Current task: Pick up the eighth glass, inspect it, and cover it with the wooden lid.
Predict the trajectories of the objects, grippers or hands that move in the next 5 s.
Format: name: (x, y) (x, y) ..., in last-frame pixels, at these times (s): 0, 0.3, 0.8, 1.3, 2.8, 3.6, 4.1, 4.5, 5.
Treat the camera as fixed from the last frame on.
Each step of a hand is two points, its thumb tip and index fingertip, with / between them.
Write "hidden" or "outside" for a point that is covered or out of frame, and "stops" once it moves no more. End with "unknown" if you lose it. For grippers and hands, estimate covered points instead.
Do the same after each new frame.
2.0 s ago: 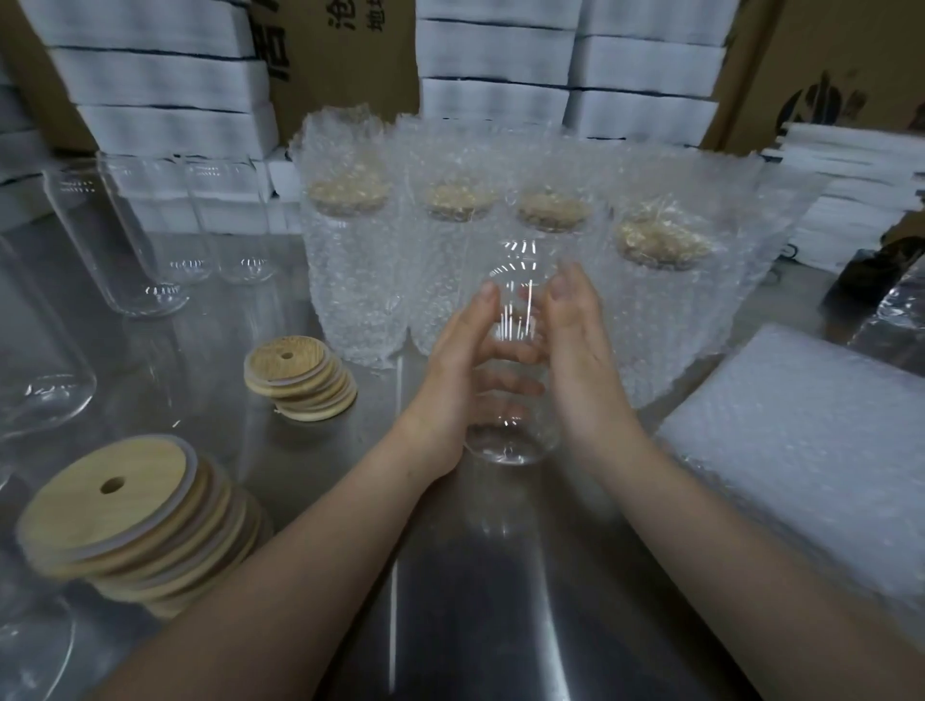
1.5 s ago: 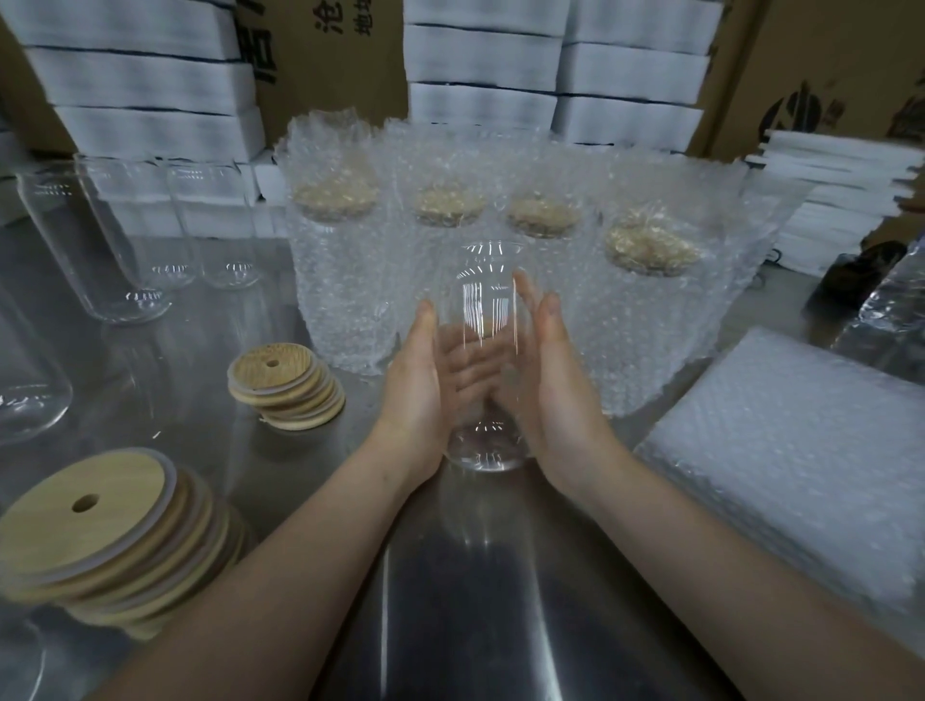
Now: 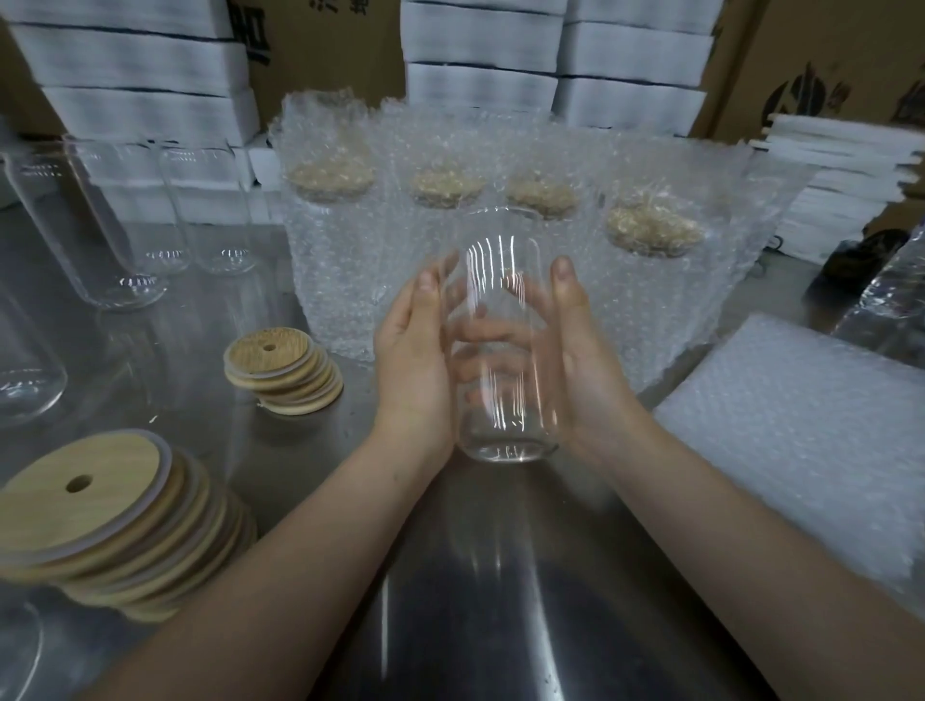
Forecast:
clear drinking glass: (504, 335) (515, 320) (521, 332) (524, 327) (499, 334) (514, 314) (507, 308) (484, 296) (507, 315)
left hand: (431, 271)/(471, 256) (560, 276)/(480, 246) (436, 261)/(501, 265) (474, 257)/(505, 272) (487, 269)/(495, 278) (543, 351)/(511, 250) (538, 340)/(470, 244) (531, 331)/(423, 244) (543, 353)/(468, 256)
right hand: (553, 253)/(479, 278) (547, 261)/(515, 277) (571, 260)/(522, 287) (573, 236)/(502, 274) (543, 265)/(537, 228) (536, 275)/(558, 268) (566, 254)/(567, 247) (529, 295)/(514, 230) (516, 307)/(563, 264)

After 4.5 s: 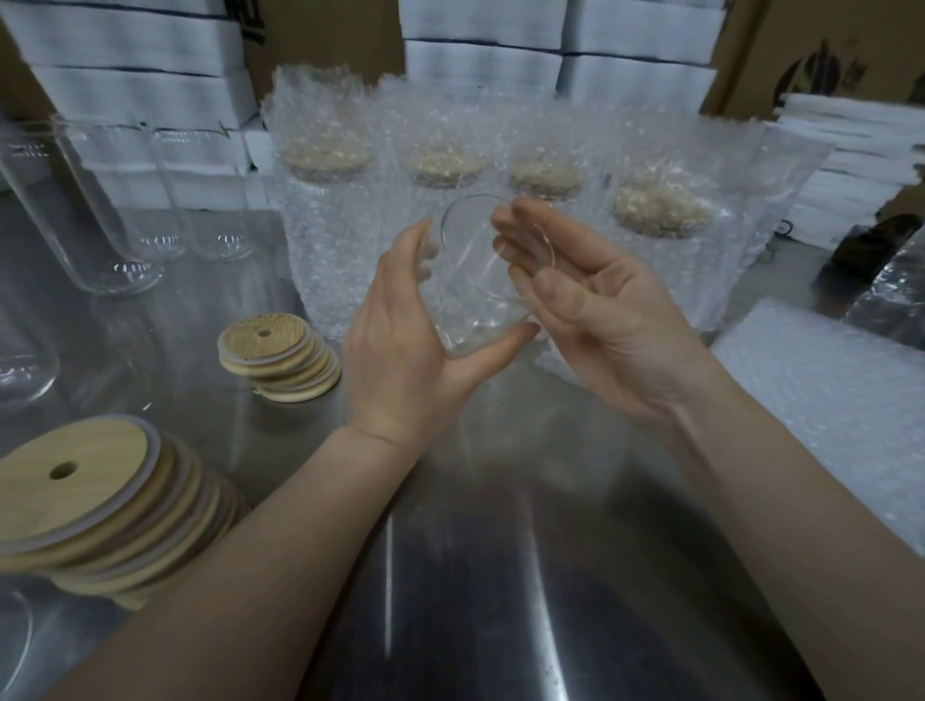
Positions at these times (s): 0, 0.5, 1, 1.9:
clear drinking glass: (484, 278) (508, 298) (507, 293) (457, 297)
left hand: (533, 314)/(422, 225) (546, 338)/(467, 237) (559, 335)/(459, 234) (366, 215)/(450, 259)
right hand: (531, 275)/(516, 208) (517, 288)/(567, 244) (576, 232)/(543, 237) (438, 416)/(441, 255)

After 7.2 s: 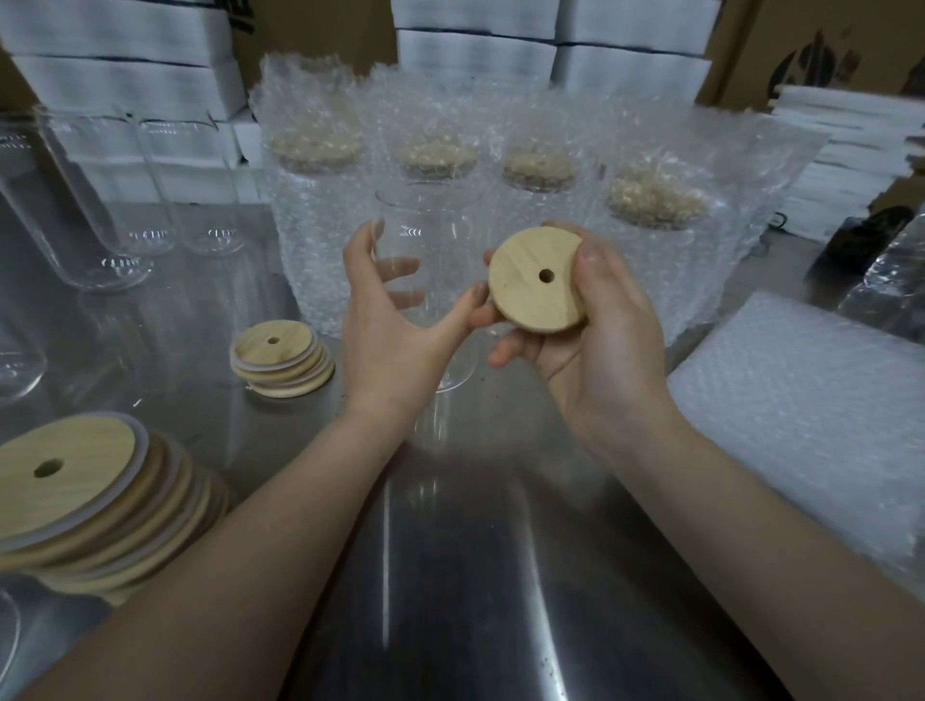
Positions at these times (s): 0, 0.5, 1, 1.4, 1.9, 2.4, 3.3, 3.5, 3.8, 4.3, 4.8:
clear drinking glass: hidden hidden (432, 289) (432, 289) (433, 289) (433, 290) (489, 279) (489, 285) (489, 287) (478, 277) (432, 291)
round wooden lid: (542, 279) (558, 261) (535, 255) (545, 272) (528, 259) (536, 245) (561, 213) (538, 231) (535, 233) (513, 225) (430, 195)
right hand: (576, 247)/(531, 234) (496, 301)/(555, 210) (543, 242)/(526, 238) (598, 218)/(517, 257) (517, 275)/(511, 249) (573, 239)/(518, 248) (570, 225)/(576, 160) (539, 250)/(556, 175) (534, 253)/(533, 184) (521, 248)/(516, 169) (716, 439)/(732, 412)

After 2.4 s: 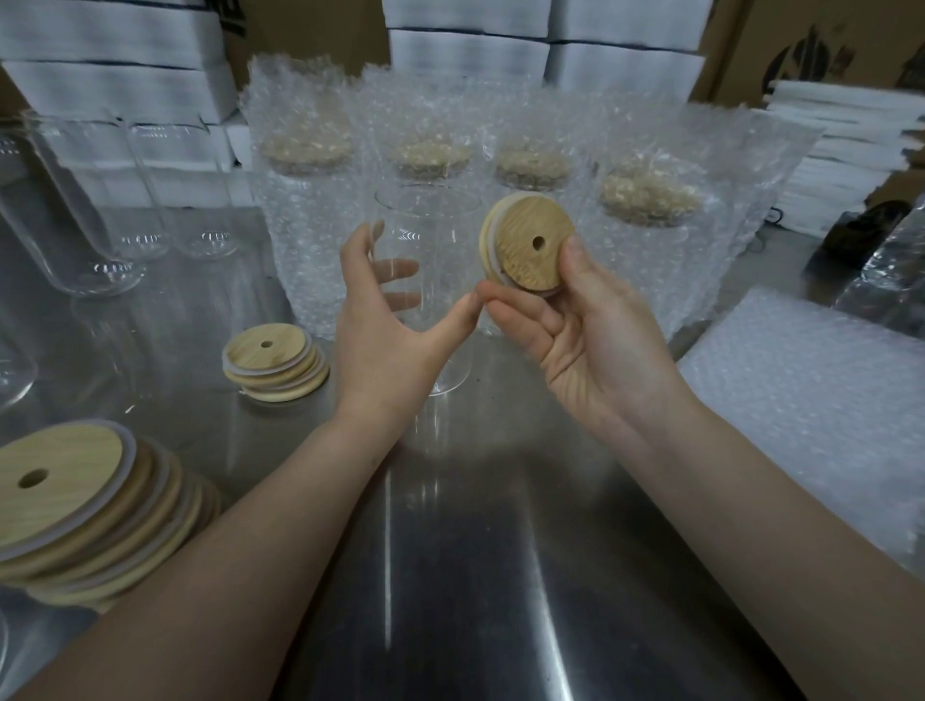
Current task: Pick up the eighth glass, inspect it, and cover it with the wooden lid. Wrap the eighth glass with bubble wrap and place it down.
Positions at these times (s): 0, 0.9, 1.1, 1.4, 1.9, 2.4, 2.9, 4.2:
clear drinking glass: (426, 290) (482, 279) (482, 285) (482, 287) (471, 277) (425, 292) (438, 297) (430, 280)
round wooden lid: (529, 244) (553, 211) (531, 230) (527, 232) (505, 224) (421, 195) (440, 202) (437, 200)
bubble wrap bag: (805, 403) (805, 403) (805, 403) (805, 403) (805, 403) (805, 403) (770, 413) (598, 429)
left hand: (483, 301)/(389, 223) (528, 328)/(440, 207) (531, 333)/(454, 210) (535, 331)/(452, 214) (530, 325)/(437, 208) (481, 283)/(371, 214) (494, 296)/(380, 215) (527, 312)/(519, 303)
right hand: (566, 237)/(511, 247) (562, 223)/(567, 158) (532, 249)/(547, 173) (526, 252)/(524, 182) (513, 247)/(506, 167) (714, 437)/(729, 410) (815, 327)/(788, 327) (542, 251)/(558, 272)

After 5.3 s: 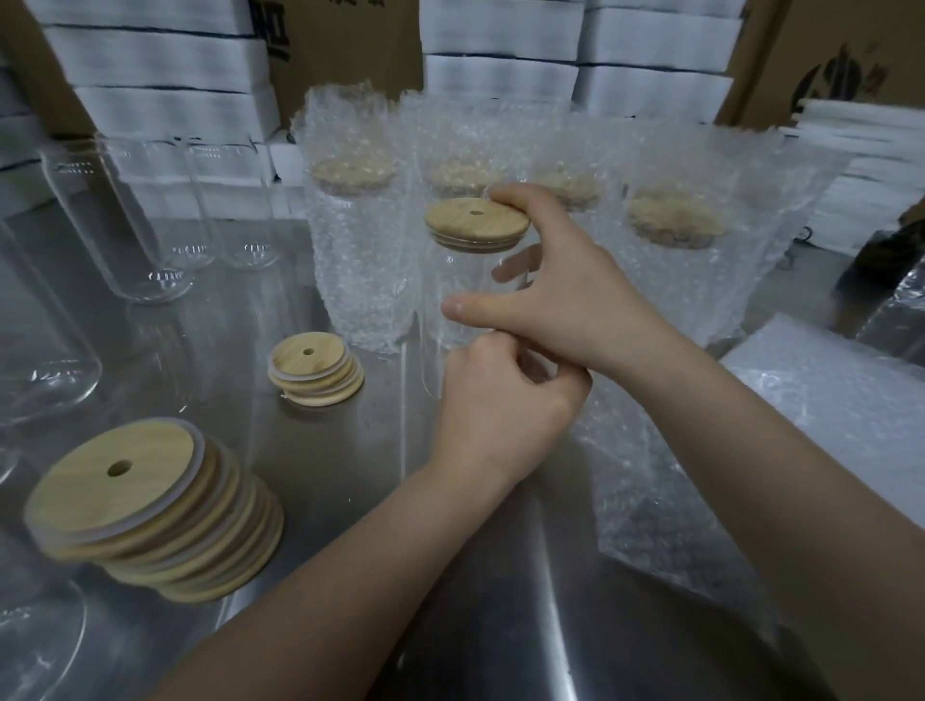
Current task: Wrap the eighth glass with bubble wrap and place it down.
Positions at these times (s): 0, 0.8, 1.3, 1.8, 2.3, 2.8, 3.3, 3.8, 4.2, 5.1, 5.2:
clear drinking glass: (470, 296) (571, 218) (579, 224) (613, 213) (613, 252) (614, 239) (579, 259) (599, 247) (553, 275) (527, 309) (523, 309)
round wooden lid: (476, 221) (673, 128) (686, 142) (716, 126) (694, 150) (718, 141) (632, 168) (662, 144) (599, 184) (537, 225) (529, 223)
bubble wrap bag: (650, 470) (628, 476) (635, 486) (626, 486) (544, 464) (530, 416) (531, 343) (550, 317) (532, 314) stops
left hand: (574, 359)/(559, 385) (546, 368)/(537, 325) (552, 386)/(558, 330) (512, 375)/(526, 321) (471, 291)/(487, 303) (550, 368)/(508, 232) (594, 323)/(492, 186) (580, 400)/(482, 217) (561, 345)/(496, 272) (548, 357)/(503, 266) (549, 398)/(500, 272)
right hand: (437, 306)/(482, 188) (604, 195)/(662, 131) (639, 193)/(661, 138) (667, 186)/(702, 131) (645, 205)/(699, 133) (651, 205)/(713, 151) (577, 253)/(642, 157) (595, 232)/(683, 129) (539, 272)/(626, 174) (565, 265)/(600, 174) (569, 257)/(592, 187)

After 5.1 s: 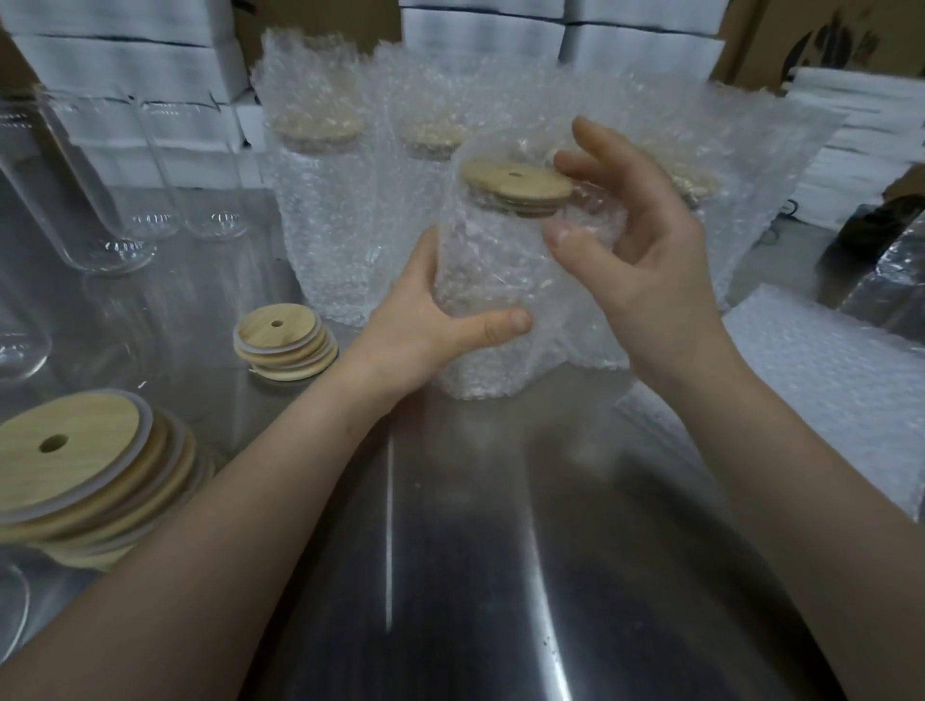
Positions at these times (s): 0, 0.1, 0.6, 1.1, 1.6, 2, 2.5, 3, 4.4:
bubble wrap bag: (506, 282) (503, 282) (497, 281) (504, 262) (504, 258) (504, 263) (500, 262) (499, 270) (514, 266)
left hand: (528, 326)/(482, 231) (528, 368)/(479, 238) (464, 396)/(473, 307) (475, 213)/(472, 181) (436, 152)/(444, 176) (463, 184)/(459, 185) (440, 190)/(428, 156) (434, 215)/(424, 189) (480, 204)/(480, 201)
right hand: (546, 226)/(583, 127) (550, 218)/(575, 142) (581, 243)/(585, 141) (591, 180)/(641, 113) (581, 179)/(608, 128) (589, 185)/(602, 169) (583, 192)/(583, 167) (575, 213)/(581, 198) (467, 287)/(577, 197)

